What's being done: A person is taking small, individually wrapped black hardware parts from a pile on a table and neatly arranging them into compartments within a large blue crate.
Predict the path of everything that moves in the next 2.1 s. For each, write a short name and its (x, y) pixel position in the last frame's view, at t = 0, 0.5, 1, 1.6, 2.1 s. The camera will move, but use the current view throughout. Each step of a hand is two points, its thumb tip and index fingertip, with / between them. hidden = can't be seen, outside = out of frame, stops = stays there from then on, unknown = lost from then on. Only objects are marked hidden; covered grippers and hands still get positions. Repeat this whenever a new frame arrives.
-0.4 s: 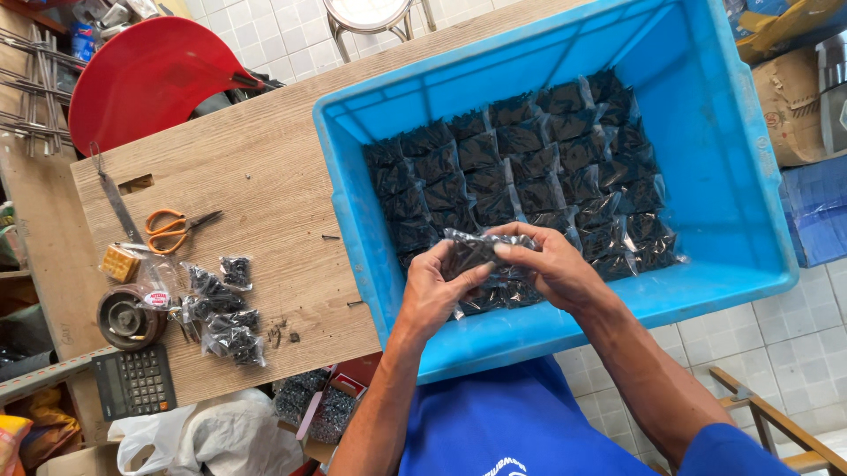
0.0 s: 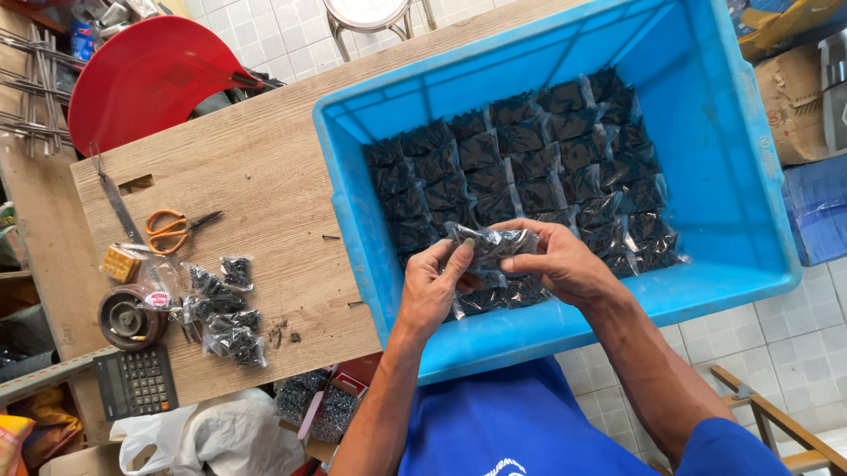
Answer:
left hand: (472, 242)/(479, 256) (484, 259)/(475, 244) (475, 247)/(471, 243) (483, 261)/(472, 243) (477, 241)/(472, 236)
right hand: (502, 268)/(490, 231) (493, 256)/(493, 237) (491, 256)/(496, 235) (486, 251)/(491, 237) (490, 247)/(491, 233)

